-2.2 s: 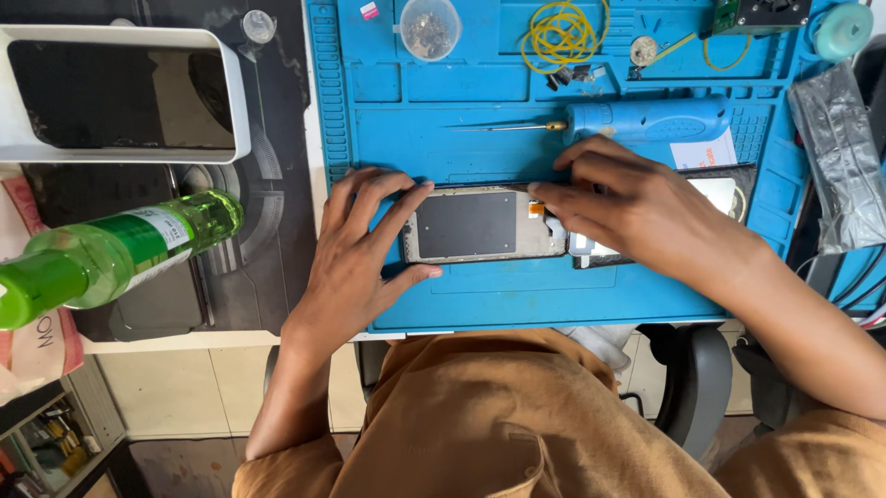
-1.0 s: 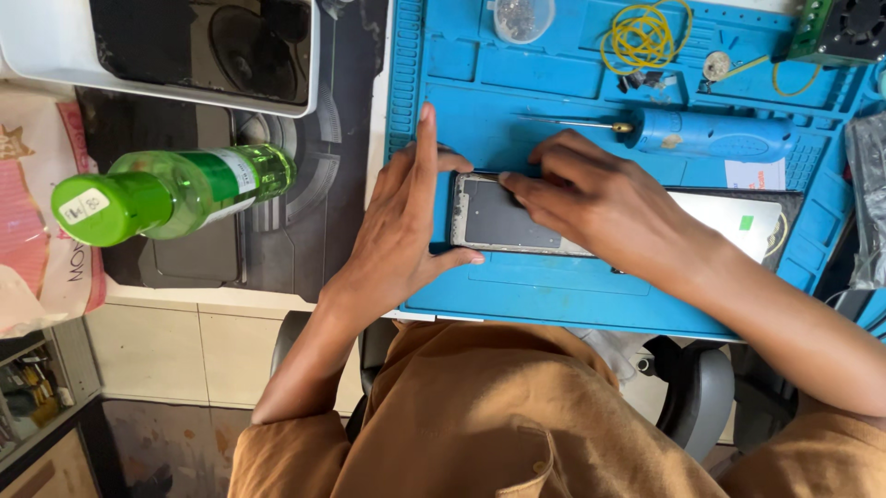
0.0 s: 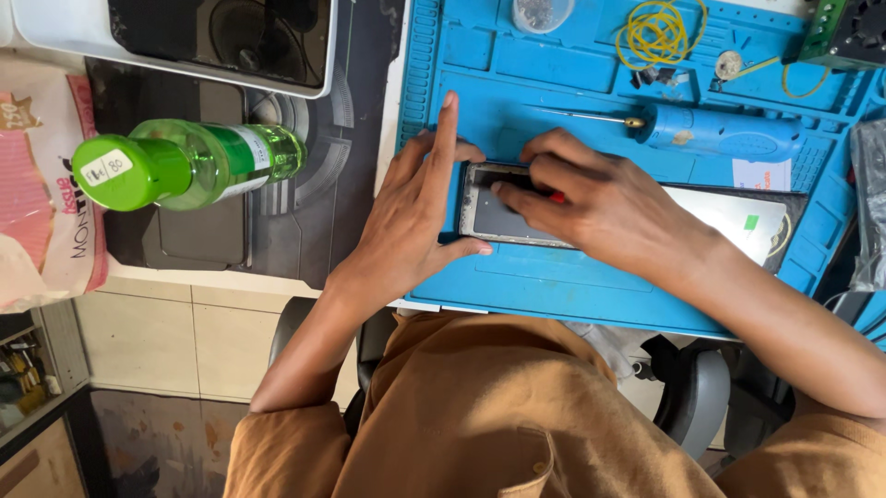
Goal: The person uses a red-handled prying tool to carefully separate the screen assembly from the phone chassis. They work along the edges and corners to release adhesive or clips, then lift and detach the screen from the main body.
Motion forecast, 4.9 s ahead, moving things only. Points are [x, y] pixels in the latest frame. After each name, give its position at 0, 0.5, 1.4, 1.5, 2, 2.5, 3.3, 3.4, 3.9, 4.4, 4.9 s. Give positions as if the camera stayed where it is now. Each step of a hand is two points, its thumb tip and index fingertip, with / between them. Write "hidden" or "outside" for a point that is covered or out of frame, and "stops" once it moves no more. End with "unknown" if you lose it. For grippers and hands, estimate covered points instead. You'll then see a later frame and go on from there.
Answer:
red-handled prying tool: [554, 195] [539, 179] [535, 157] [535, 156] [535, 150] [516, 139] [532, 188] [534, 193] [545, 246] [544, 251] [535, 262]
left hand: [490, 258]/[446, 99] [475, 253]/[453, 111] [466, 248]/[453, 112] [467, 248]/[454, 112] [468, 246]/[457, 114] [473, 243]/[459, 118] [471, 246]/[463, 119] [470, 247]/[463, 119] [465, 245]/[469, 121] [464, 244]/[471, 124] [468, 243]/[477, 127]
right hand: [547, 211]/[499, 186] [550, 213]/[499, 188] [529, 199]/[479, 194] [530, 200]/[480, 194] [519, 194]/[477, 191] [509, 197]/[471, 194] [513, 232]/[477, 218] [525, 229]/[482, 211] [527, 252]/[495, 215] [521, 256]/[495, 220] [526, 270]/[492, 229]

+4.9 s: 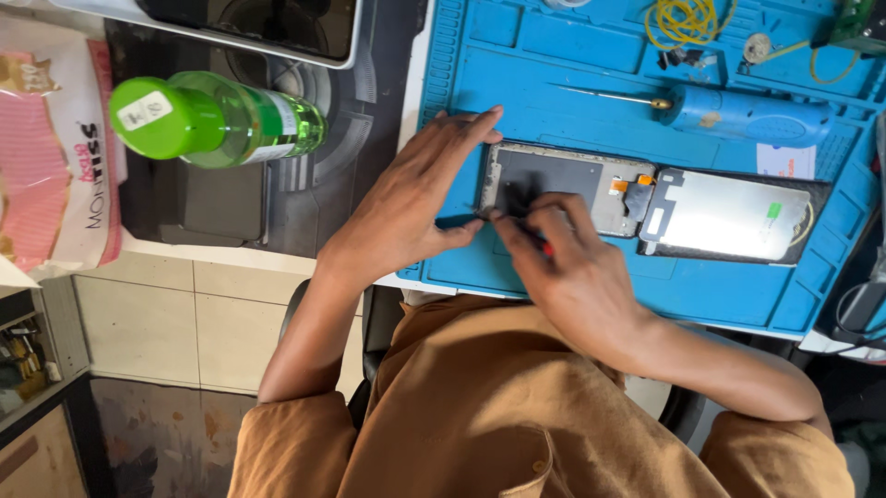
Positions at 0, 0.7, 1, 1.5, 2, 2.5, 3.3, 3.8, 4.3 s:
red-handled prying tool: [545, 248] [555, 241] [554, 241] [538, 252] [549, 248] [530, 262] [539, 270] [523, 268] [534, 278]
left hand: [478, 228]/[494, 106] [478, 233]/[491, 109] [477, 232]/[491, 111] [477, 228]/[492, 109] [477, 230]/[494, 109] [475, 226]/[494, 110] [482, 227]/[497, 117] [486, 231]/[500, 132] [487, 236]/[497, 133]
right hand: [535, 256]/[504, 213] [530, 246]/[505, 205] [530, 246]/[505, 205] [529, 254]/[497, 211] [537, 250]/[507, 206] [531, 269]/[495, 218] [539, 275]/[504, 223] [524, 274]/[495, 219] [535, 278]/[500, 226]

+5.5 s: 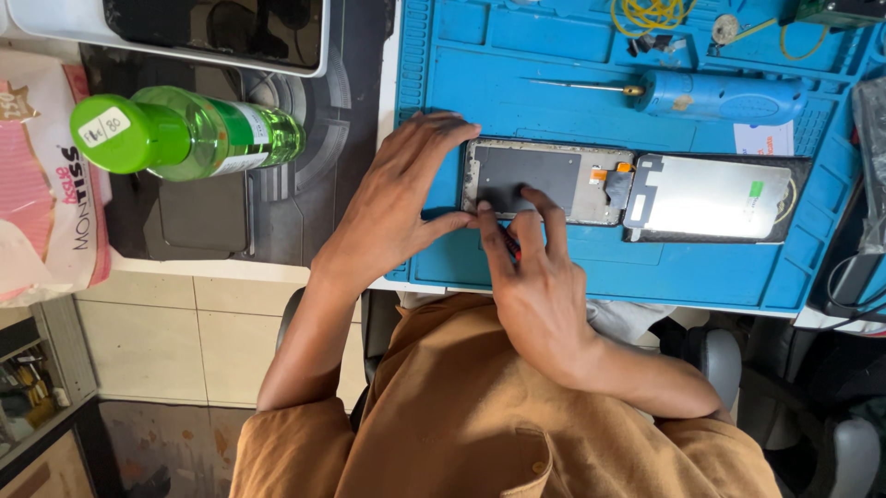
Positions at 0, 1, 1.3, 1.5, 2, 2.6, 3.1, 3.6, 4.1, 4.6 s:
red-handled prying tool: [516, 255] [686, 216] [694, 219] [694, 221] [694, 223] [691, 219] [695, 221] [694, 221] [696, 222] [689, 214]
right hand: [516, 261]/[486, 207] [657, 246]/[618, 214] [668, 248]/[628, 216] [671, 251]/[628, 218] [670, 253]/[629, 219] [658, 249]/[621, 218] [663, 251]/[628, 219] [667, 250]/[630, 219] [660, 253]/[631, 223] [648, 251]/[624, 224]

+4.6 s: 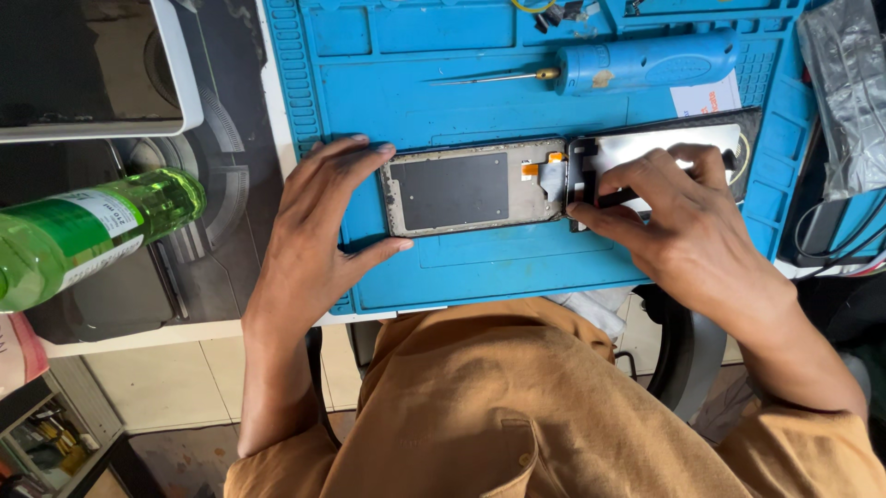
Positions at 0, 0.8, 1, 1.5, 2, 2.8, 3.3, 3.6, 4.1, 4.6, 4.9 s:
red-handled prying tool: [640, 190] [641, 198] [637, 200] [638, 200] [637, 198] [636, 196] [633, 199] [640, 201] [610, 210] [638, 205] [638, 203]
left hand: [412, 250]/[387, 153] [411, 248]/[389, 151] [411, 248]/[389, 150] [410, 249]/[387, 150] [410, 247]/[388, 150] [424, 248]/[388, 149] [424, 243]/[389, 152] stops
right hand: [603, 236]/[572, 212] [629, 232]/[572, 215] [621, 233]/[572, 216] [618, 233]/[571, 214] [615, 233]/[571, 213] [603, 235]/[571, 212] [590, 237]/[567, 214] [584, 238]/[561, 212] [554, 240]/[533, 217] [582, 225]/[553, 213] [587, 224]/[557, 214]

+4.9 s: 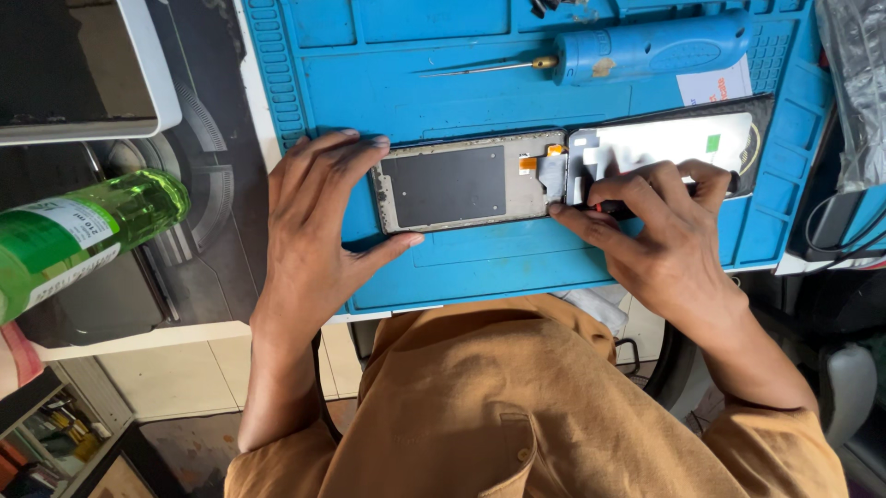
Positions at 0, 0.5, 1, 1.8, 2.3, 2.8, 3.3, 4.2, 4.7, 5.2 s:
red-handled prying tool: [640, 199] [637, 195] [636, 189] [622, 196] [642, 191] [642, 189] [624, 191] [585, 195] [607, 186] [611, 184]
right hand: [586, 220]/[555, 211] [573, 233]/[553, 213] [580, 235]/[551, 214] [564, 238]/[539, 215] [582, 234]/[555, 211] [585, 237]/[559, 212] [569, 240]/[540, 214] [538, 240]/[509, 219] [552, 235]/[524, 214] [552, 237]/[526, 215]

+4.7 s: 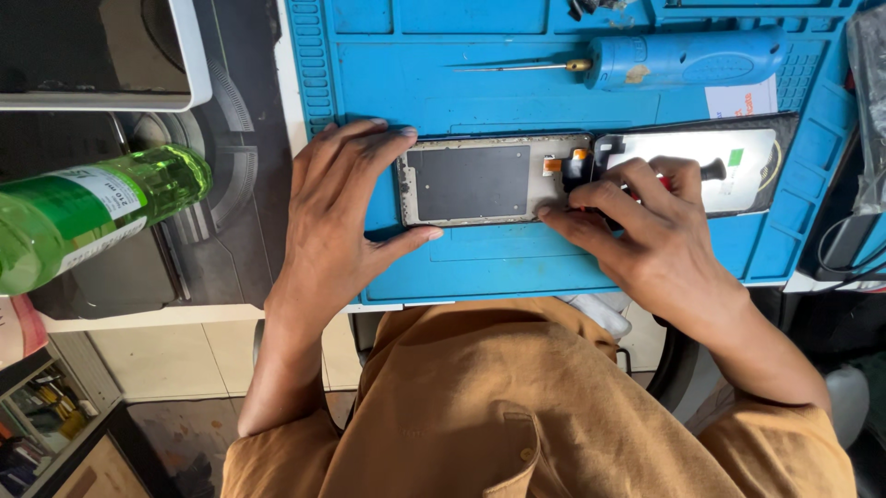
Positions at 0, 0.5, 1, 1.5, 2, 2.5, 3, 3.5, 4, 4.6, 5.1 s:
red-handled prying tool: [631, 191] [636, 189] [616, 192] [607, 191] [556, 196] [528, 195] [515, 190] [503, 198] [484, 213] [512, 194] [527, 194]
left hand: [439, 236]/[410, 136] [438, 236]/[409, 140] [438, 237]/[409, 139] [437, 236]/[407, 137] [432, 236]/[403, 139] [428, 234]/[393, 136] [404, 234]/[373, 122] [403, 236]/[370, 127] [403, 235]/[371, 127] [402, 240]/[380, 135] [402, 237]/[379, 132]
right hand: [571, 236]/[546, 213] [571, 239]/[548, 215] [557, 242]/[533, 216] [545, 242]/[522, 216] [508, 238]/[480, 217] [485, 233]/[449, 218] [470, 233]/[435, 217] [466, 239]/[421, 219] [438, 238]/[406, 220] [483, 230]/[442, 219] [500, 231]/[456, 217]

